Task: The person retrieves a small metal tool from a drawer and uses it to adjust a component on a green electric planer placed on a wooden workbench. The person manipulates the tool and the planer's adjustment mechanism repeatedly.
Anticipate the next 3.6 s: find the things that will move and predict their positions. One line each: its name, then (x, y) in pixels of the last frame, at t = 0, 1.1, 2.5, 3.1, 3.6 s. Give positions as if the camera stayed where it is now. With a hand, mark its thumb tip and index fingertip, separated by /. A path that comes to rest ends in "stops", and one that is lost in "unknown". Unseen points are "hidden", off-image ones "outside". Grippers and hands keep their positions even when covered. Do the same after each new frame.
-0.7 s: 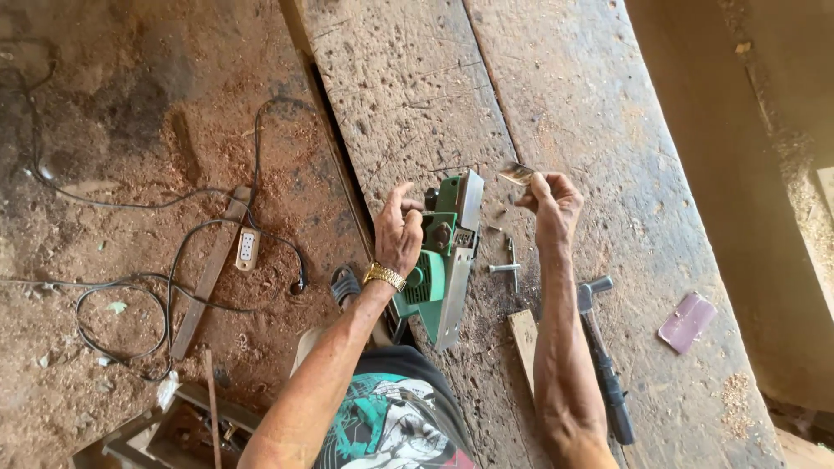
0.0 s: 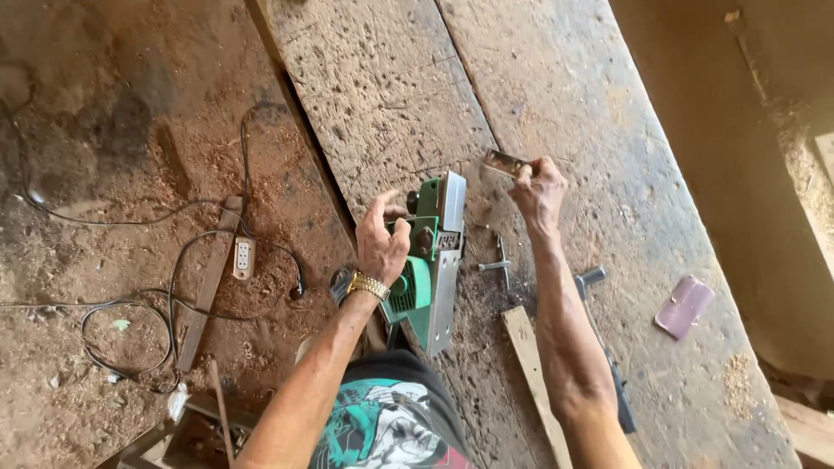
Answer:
dark metal clamp plate with three holes: (506, 164) (485, 158) stops
silver planer blade: (448, 241) (448, 241) (431, 243) (509, 189) (497, 191)
left hand: (399, 225)/(400, 193) (402, 220)/(403, 195) (402, 224)/(402, 199) (398, 221)/(397, 196) (425, 273)/(403, 269)
right hand: (524, 171)/(521, 174) (489, 188)/(490, 177) (436, 246)/(442, 241) (513, 193)/(518, 194) (424, 308)/(462, 267)

